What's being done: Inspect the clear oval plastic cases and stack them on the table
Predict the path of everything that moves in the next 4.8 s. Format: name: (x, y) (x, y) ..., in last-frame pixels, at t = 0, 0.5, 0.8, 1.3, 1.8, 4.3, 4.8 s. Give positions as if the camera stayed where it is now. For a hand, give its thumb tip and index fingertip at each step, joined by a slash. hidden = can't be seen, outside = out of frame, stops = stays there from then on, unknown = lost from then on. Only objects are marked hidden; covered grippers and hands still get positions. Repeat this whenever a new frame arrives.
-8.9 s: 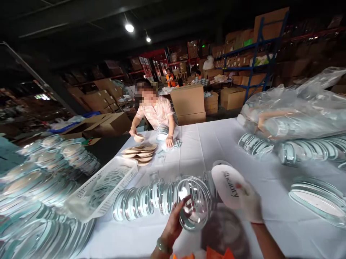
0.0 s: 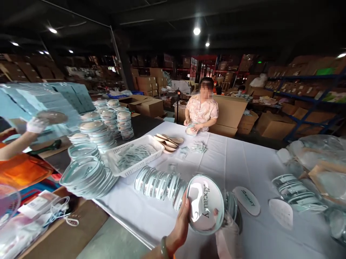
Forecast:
clear oval plastic case: (205, 204) (188, 205) (180, 190) (175, 196) (210, 164) (214, 157) (214, 157)
white oval logo card: hidden (189, 206) (180, 189) (176, 195) (210, 164) hidden hidden
left hand: (185, 196)/(187, 187) (172, 190)/(179, 183) (172, 183)/(180, 187) (176, 206)/(179, 217) (174, 189)/(176, 195) (195, 172)/(193, 167) (206, 163)/(207, 177)

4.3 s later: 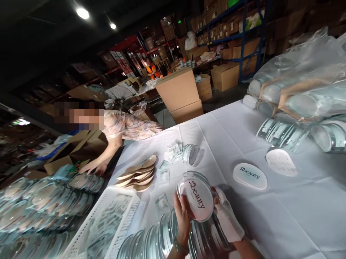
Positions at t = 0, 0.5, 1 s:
clear oval case with logo card: (196, 196) (196, 180) hidden
left hand: (181, 199)/(178, 189) (188, 171)/(200, 181) (223, 235)/(210, 198)
right hand: (210, 196)/(202, 194) (207, 186)/(200, 178) unknown

